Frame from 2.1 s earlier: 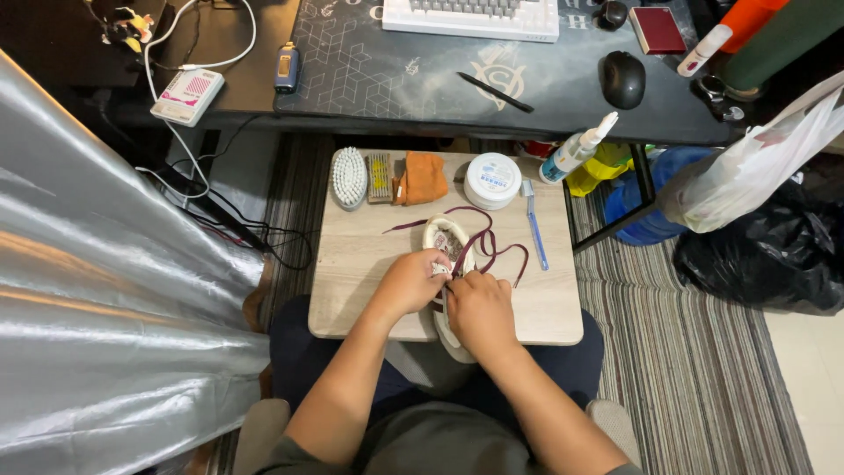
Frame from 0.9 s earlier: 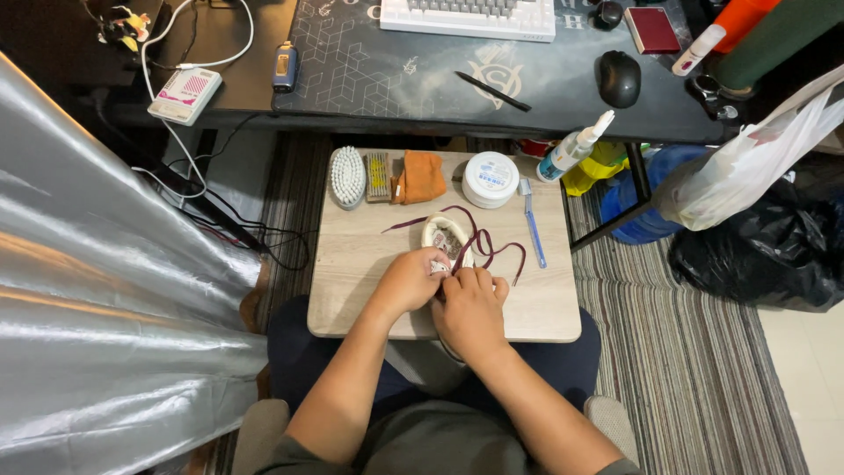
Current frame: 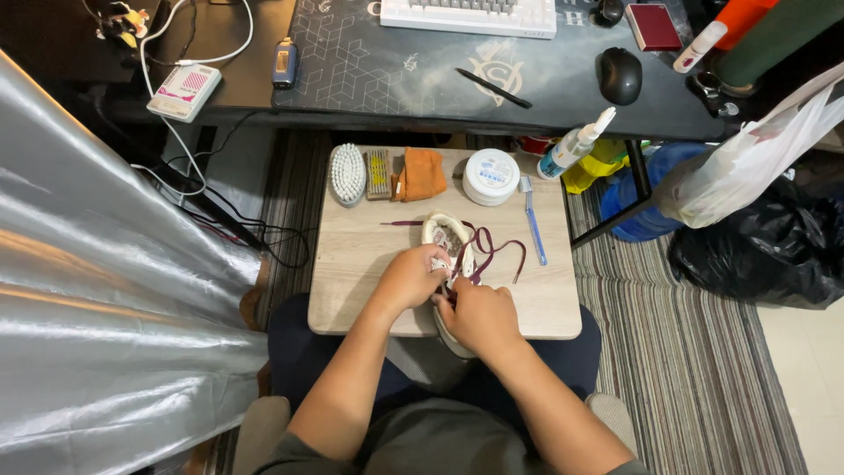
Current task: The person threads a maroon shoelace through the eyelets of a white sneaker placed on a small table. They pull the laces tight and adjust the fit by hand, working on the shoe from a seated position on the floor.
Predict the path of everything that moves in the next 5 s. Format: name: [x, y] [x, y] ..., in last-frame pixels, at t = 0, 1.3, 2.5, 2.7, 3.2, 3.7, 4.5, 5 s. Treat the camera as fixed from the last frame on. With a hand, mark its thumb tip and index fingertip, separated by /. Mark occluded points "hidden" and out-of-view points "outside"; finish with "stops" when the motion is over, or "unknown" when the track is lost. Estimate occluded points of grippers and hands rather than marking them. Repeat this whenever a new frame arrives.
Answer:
maroon shoelace: [463, 268] [463, 273] [470, 271] [471, 270] [464, 284] [469, 271] [459, 291] [457, 306]
right hand: [439, 300]/[457, 296] [439, 299]/[445, 304] [444, 293]/[450, 286] [443, 289]/[446, 285] [422, 322]/[438, 322] [441, 291]/[451, 290] [434, 332]/[439, 331] unknown

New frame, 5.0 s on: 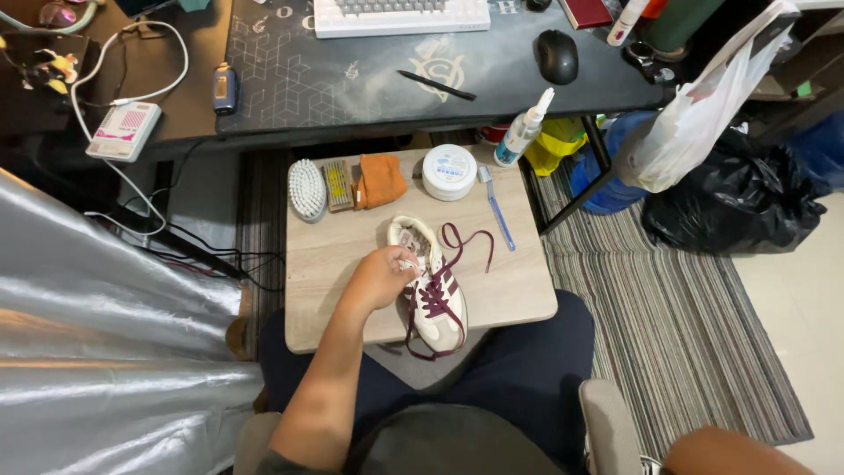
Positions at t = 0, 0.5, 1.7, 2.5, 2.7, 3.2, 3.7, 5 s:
left hand: [412, 276]/[416, 266] [411, 275]/[413, 265] [414, 277]/[415, 272] [414, 276]/[413, 272] [416, 274]/[414, 272] [412, 279]/[404, 262] [418, 298]/[411, 290] [364, 286]/[365, 283]

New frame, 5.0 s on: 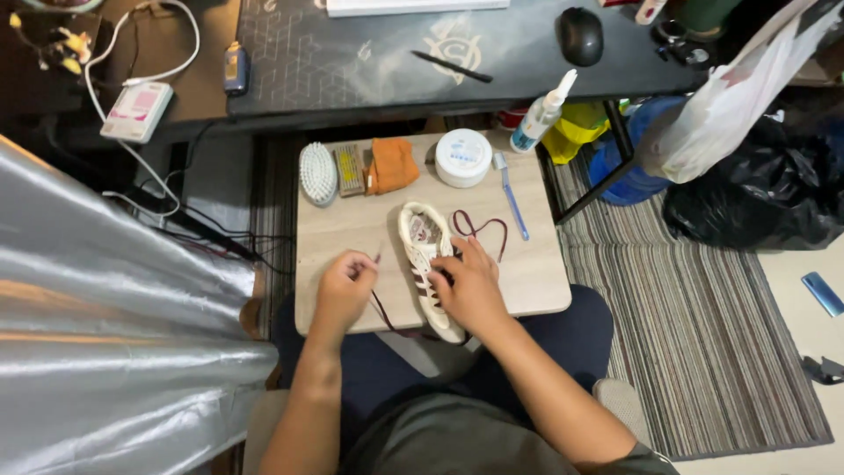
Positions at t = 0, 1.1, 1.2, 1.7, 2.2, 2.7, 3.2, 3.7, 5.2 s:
maroon shoelace: [438, 274] [450, 281] [453, 276] [442, 283] [439, 285] [445, 290] stops
left hand: [372, 271]/[373, 268] [445, 282]/[447, 260] [455, 280]/[455, 255] [307, 211]/[326, 223] [246, 234]/[218, 226] [445, 254]/[435, 244] [444, 253]/[433, 252] stops
right hand: [434, 278]/[434, 266] [467, 265]/[467, 259] [465, 267]/[463, 256] [544, 270]/[514, 238] [435, 271]/[456, 282] [446, 273]/[453, 277] [444, 266]/[452, 272] [458, 272]/[465, 273] [469, 270]/[477, 274]

